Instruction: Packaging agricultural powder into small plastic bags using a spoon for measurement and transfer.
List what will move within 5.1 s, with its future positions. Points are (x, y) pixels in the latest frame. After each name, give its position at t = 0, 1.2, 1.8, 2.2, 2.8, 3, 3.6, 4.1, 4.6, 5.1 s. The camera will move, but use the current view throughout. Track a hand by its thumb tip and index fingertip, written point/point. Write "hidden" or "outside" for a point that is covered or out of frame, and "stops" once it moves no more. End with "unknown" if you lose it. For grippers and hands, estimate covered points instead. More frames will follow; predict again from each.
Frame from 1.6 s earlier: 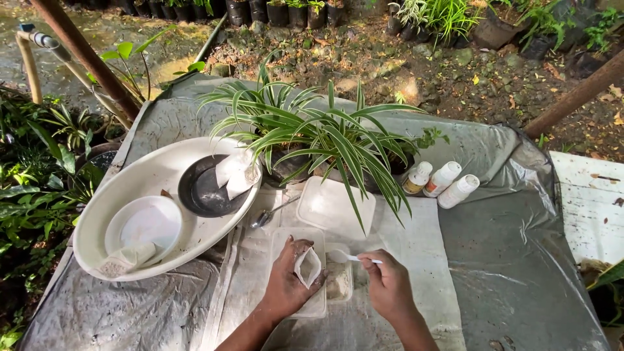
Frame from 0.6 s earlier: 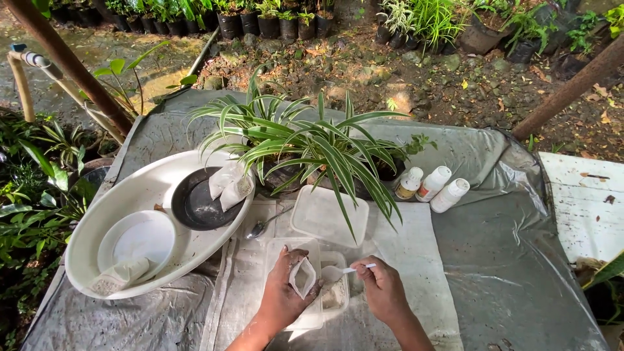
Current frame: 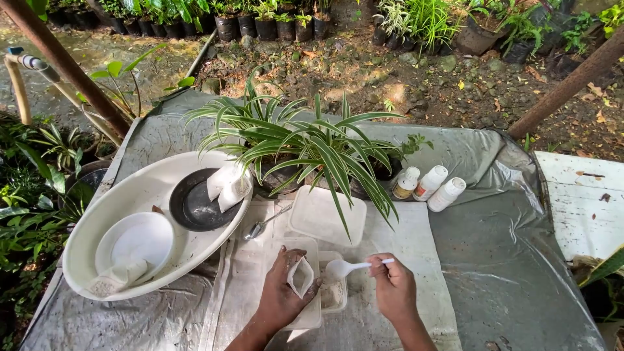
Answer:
white plastic spoon: (356, 266) (338, 278) (348, 266) (348, 271) (365, 263) (353, 263) (362, 265) (345, 270) (357, 269) (353, 267)
right hand: (375, 262)/(368, 262) (354, 290)/(348, 284) (363, 265)/(355, 264) (363, 265)/(355, 268) (396, 260)/(384, 259) (377, 263)/(367, 259) (380, 271)/(373, 265) (356, 275)/(350, 269) (374, 269)/(369, 265) (377, 272)/(368, 266)

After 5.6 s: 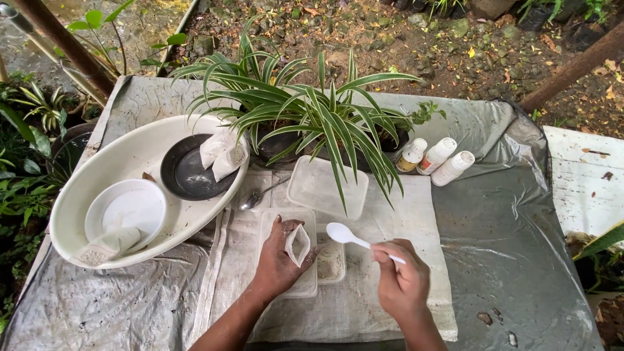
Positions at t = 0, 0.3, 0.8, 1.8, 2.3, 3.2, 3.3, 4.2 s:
white plastic spoon: (363, 243) (337, 244) (343, 248) (324, 247) (364, 244) hidden hidden hidden
left hand: (318, 251)/(302, 226) (318, 250)/(302, 229) (316, 250)/(303, 228) (315, 254)/(302, 228) (315, 248)/(300, 225) (295, 258)/(290, 215) (309, 261)/(284, 218) (290, 265)/(274, 220)
right hand: (380, 253)/(373, 246) (351, 260)/(338, 246) (356, 253)/(349, 246) (340, 257)/(332, 250) (382, 256)/(376, 247) (284, 258)/(303, 238) (293, 248)/(301, 247) (313, 256)/(311, 249)

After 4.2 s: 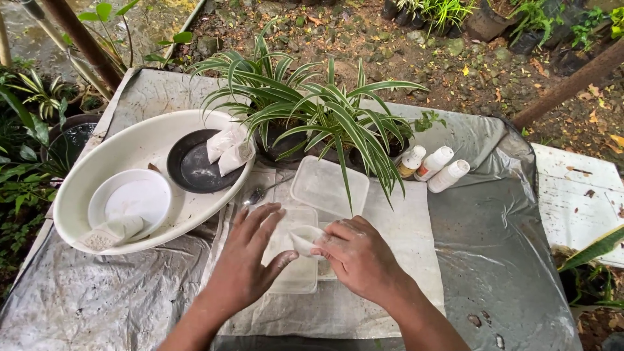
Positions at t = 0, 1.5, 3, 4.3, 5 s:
left hand: (297, 257)/(284, 212) (299, 249)/(286, 205) (302, 242)/(302, 223) (320, 241)/(307, 228) (319, 242)/(309, 229)
right hand: (318, 250)/(316, 242) (309, 237)/(311, 231) (296, 256)/(296, 241) (358, 241)/(362, 231) (357, 238)/(354, 228)

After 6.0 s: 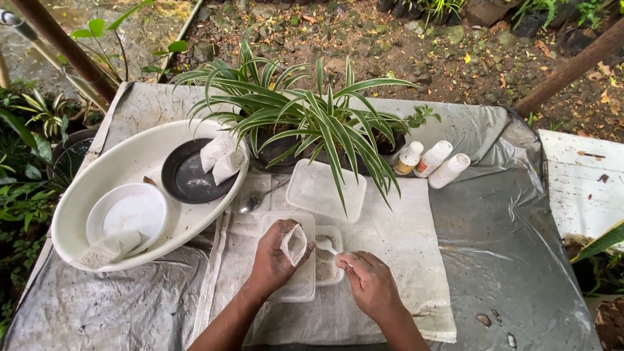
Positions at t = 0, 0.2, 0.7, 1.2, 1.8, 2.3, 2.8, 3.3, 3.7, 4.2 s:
white plastic spoon: (334, 251) (336, 251) (337, 254) (355, 267) (327, 257) (339, 250) (331, 228) (338, 234) (355, 226) (315, 242)
right hand: (342, 265)/(338, 256) (348, 264)/(343, 255) (352, 266)/(344, 260) (384, 290)/(373, 284) (359, 287)/(344, 277) (348, 254)/(347, 253) (340, 223)/(338, 221) (349, 219)/(342, 222) (379, 210)/(370, 208) (327, 251)/(318, 240)

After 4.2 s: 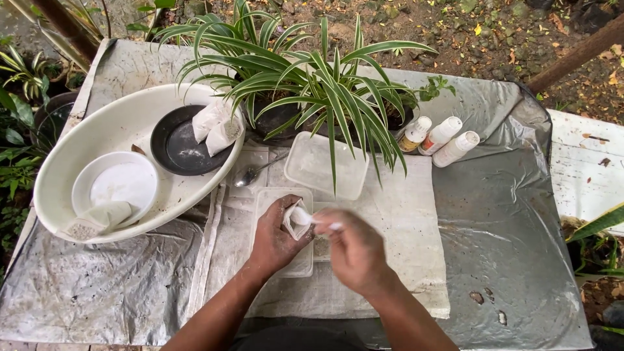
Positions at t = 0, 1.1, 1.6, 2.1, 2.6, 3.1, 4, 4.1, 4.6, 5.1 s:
white plastic spoon: (315, 220) (340, 217) (361, 213) (352, 220) (341, 210) (340, 213) (325, 222) (317, 226) (343, 216) (330, 221)
left hand: (314, 233)/(300, 200) (311, 232)/(295, 214) (312, 232)/(296, 213) (314, 231)/(298, 212) (314, 228)/(301, 214) stops
right hand: (328, 230)/(318, 219) (356, 203)/(350, 206) (398, 202)/(391, 199) (384, 227)/(376, 220) (358, 208)/(349, 209) (359, 205)/(352, 207) (345, 226)/(339, 225) (337, 231)/(328, 228) (352, 221)/(344, 218) (335, 242)/(326, 236)

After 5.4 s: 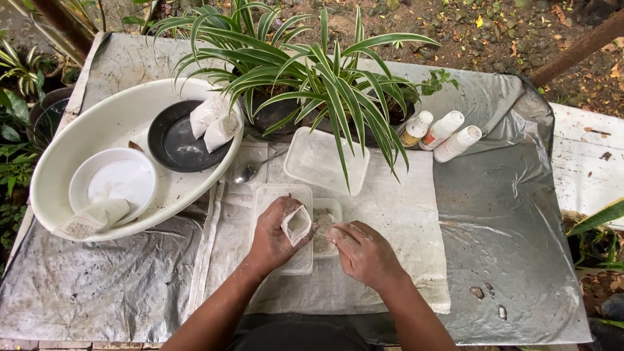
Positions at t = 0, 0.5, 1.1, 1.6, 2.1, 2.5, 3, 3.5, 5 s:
white plastic spoon: (330, 220) (329, 219) (327, 228) (328, 224) (332, 217) (330, 220) (341, 221) (360, 213) (342, 217)
right hand: (337, 242)/(330, 238) (343, 241)/(330, 230) (348, 246)/(331, 245) (339, 250)/(325, 244) (354, 242)/(334, 236) (350, 247)/(334, 235) (357, 221)/(348, 218) (386, 209)/(380, 203) (361, 211)/(352, 213)

